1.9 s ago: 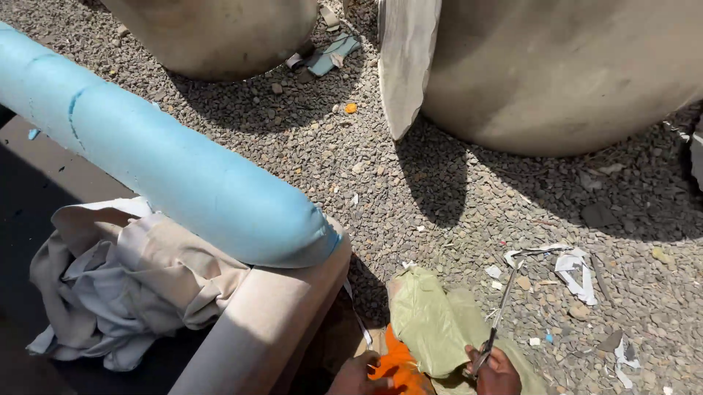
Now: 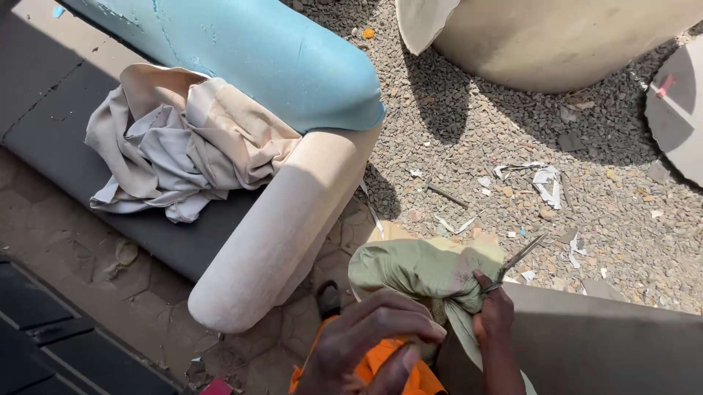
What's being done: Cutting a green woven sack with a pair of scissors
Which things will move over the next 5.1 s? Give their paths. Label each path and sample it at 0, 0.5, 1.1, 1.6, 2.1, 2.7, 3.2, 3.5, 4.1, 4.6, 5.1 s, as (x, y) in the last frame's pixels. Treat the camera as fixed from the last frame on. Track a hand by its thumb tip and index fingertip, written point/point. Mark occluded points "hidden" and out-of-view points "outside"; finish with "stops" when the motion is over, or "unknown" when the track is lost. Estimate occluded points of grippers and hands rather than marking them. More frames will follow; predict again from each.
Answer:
green woven sack: (428, 280) (411, 282) (408, 278) (377, 251) (386, 229) (386, 216) (368, 224) (394, 237) (382, 223) (381, 223) (377, 229)
large black-handled scissors: (503, 271) (485, 273) (479, 259) (468, 231) (485, 215) (495, 194) (435, 229) (477, 223) (489, 236) (413, 305) (420, 314)
right hand: (474, 274)/(480, 269) (453, 270)/(457, 283) (440, 250)/(447, 269) (426, 236)/(436, 239) (452, 220)/(455, 224) (464, 196)/(475, 210) (399, 261)/(432, 255) (442, 231)/(456, 238) (462, 254)/(466, 264) (421, 329)/(409, 348) (425, 341)/(436, 360)

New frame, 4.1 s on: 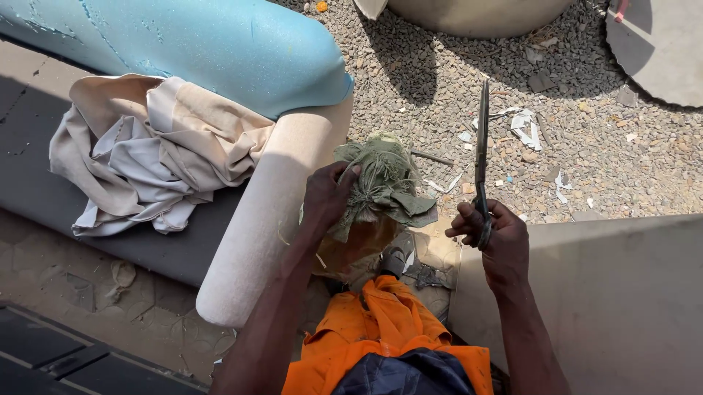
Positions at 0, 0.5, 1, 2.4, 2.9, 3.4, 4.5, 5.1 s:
green woven sack: (376, 192) (374, 193) (372, 199) (365, 195) (361, 192) (357, 189) (375, 230) (347, 233)
large black-handled scissors: (481, 181) (421, 264) (429, 271) (405, 266) (403, 264) (401, 261) (444, 176) (441, 156)
left hand: (356, 164)/(360, 171) (366, 180)/(369, 179) (367, 185)/(366, 196) (343, 184)/(345, 181) (339, 187)/(343, 190) (337, 181)/(334, 177) (379, 220)/(370, 204) (384, 250)/(390, 209)
right hand: (459, 204)/(464, 213) (432, 285)/(425, 305) (439, 294)/(452, 310) (425, 294)/(412, 313) (423, 292)/(412, 312) (426, 288)/(409, 311) (411, 227)/(428, 220) (418, 210)/(429, 202)

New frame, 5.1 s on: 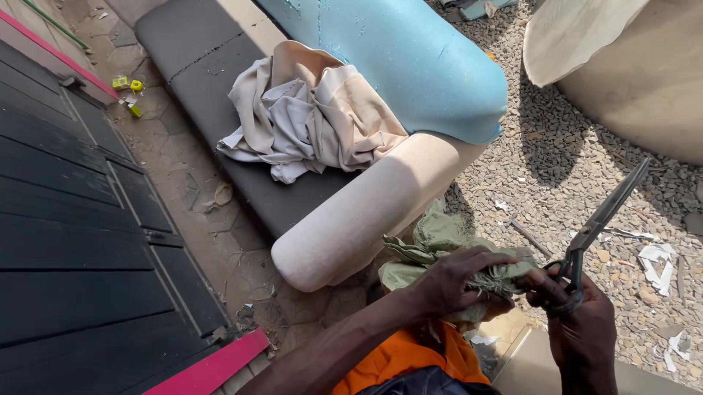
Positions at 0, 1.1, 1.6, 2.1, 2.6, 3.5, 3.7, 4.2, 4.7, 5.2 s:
green woven sack: (448, 261) (450, 245) (451, 246) (452, 254) (449, 246) (435, 245) (436, 246) (479, 260) (524, 270) (502, 307)
large black-handled scissors: (584, 239) (490, 333) (486, 321) (492, 316) (500, 335) (508, 316) (554, 319) (599, 272) outside (607, 337)
left hand: (476, 295)/(510, 261) (491, 252)/(478, 226) (492, 258)/(490, 243) (493, 262)/(493, 241) (474, 265)/(510, 236) (478, 271)/(489, 242) (463, 285)/(488, 260) (516, 301)/(527, 249) (471, 245)/(477, 227) (510, 379)/(507, 342)
right hand: (531, 278)/(545, 276) (502, 377)/(483, 383) (491, 365)/(465, 364) (500, 354)/(477, 368) (483, 369)/(480, 378) (530, 356)/(492, 375) (542, 357)/(531, 383) (531, 293)/(559, 299) (647, 324)/(684, 348) (563, 349)/(570, 358)

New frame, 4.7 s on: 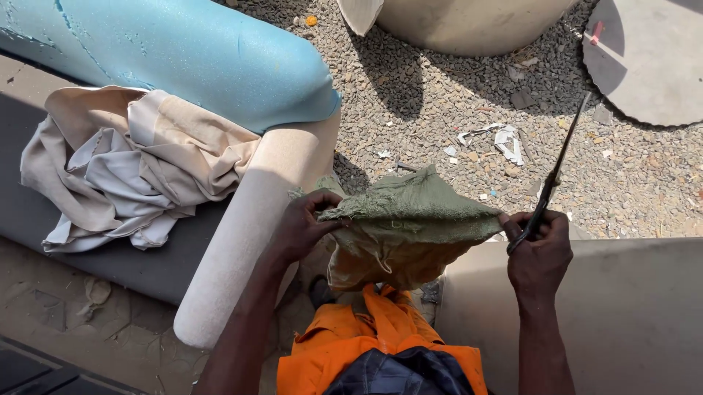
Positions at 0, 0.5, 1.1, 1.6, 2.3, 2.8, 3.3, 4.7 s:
green woven sack: (401, 219) (405, 254) (420, 232) (387, 208) (365, 236) (377, 222) (369, 205) (372, 244)
large black-handled scissors: (547, 189) (486, 234) (544, 189) (448, 225) (449, 224) (431, 267) (422, 286) (434, 218)
left hand: (349, 221)/(347, 201) (434, 313)/(421, 282) (384, 243)/(385, 241) (410, 193)/(394, 219) (409, 265)/(376, 266) (398, 242)/(384, 216) (385, 231)/(388, 211) (329, 248)/(323, 257)
right hand: (500, 214)/(529, 220) (462, 262)/(470, 265) (507, 226)/(529, 224) (427, 260)/(451, 248) (427, 266)/(459, 258) (415, 295)/(422, 294) (437, 320)/(427, 329) (408, 258)/(425, 247)

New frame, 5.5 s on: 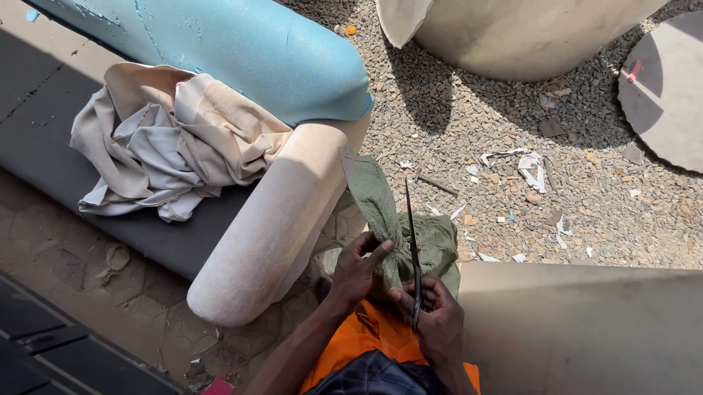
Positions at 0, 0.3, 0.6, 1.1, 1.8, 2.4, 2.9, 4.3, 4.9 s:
green woven sack: (401, 244) (398, 251) (398, 251) (402, 255) (388, 228) (382, 229) (385, 232) (386, 218) (377, 219)
large black-handled scissors: (415, 261) (450, 240) (448, 210) (459, 224) (419, 291) (408, 296) (402, 293) (411, 284) (407, 280)
left hand: (393, 242)/(392, 245) (393, 243)/(382, 256) (422, 293)/(401, 264) (396, 264)/(384, 259) (376, 227)/(373, 215) (374, 233)/(366, 198) (367, 239)/(364, 210) (373, 220)/(375, 187) (369, 221)/(373, 186)
right hand: (393, 290)/(406, 287) (419, 270)/(434, 270) (414, 241)/(434, 247) (434, 248)/(440, 257) (445, 327)/(423, 342) (430, 323)/(413, 340) (450, 311)/(415, 346) (433, 320)/(407, 332) (427, 310)/(405, 330)

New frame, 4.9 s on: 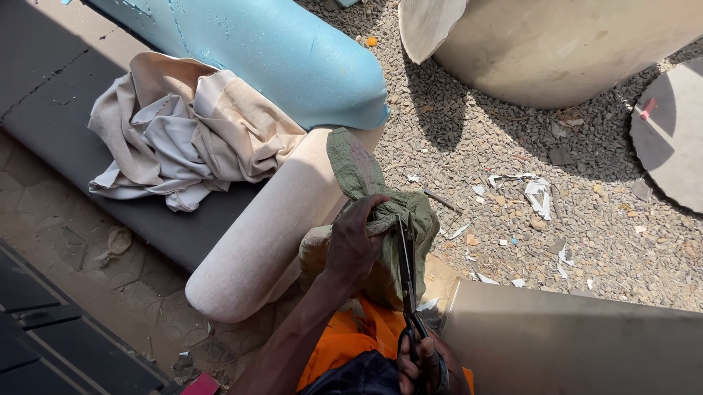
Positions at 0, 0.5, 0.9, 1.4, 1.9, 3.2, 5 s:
green woven sack: (387, 233) (391, 233) (397, 235) (395, 239) (405, 236) (386, 244) (382, 236)
large black-handled scissors: (409, 296) (406, 293) (408, 289) (402, 287) (427, 283) hidden (399, 277)
left hand: (378, 233)/(386, 199) (376, 240)/(389, 201) (395, 237)/(398, 217) (384, 236)/(386, 219) (411, 238)/(409, 223) (399, 255)/(392, 244) (369, 216)/(384, 204)
right hand: (426, 329)/(401, 348) (430, 333)/(402, 342) (433, 326)/(396, 336) (413, 315)/(400, 337) (445, 336)/(446, 325) unknown

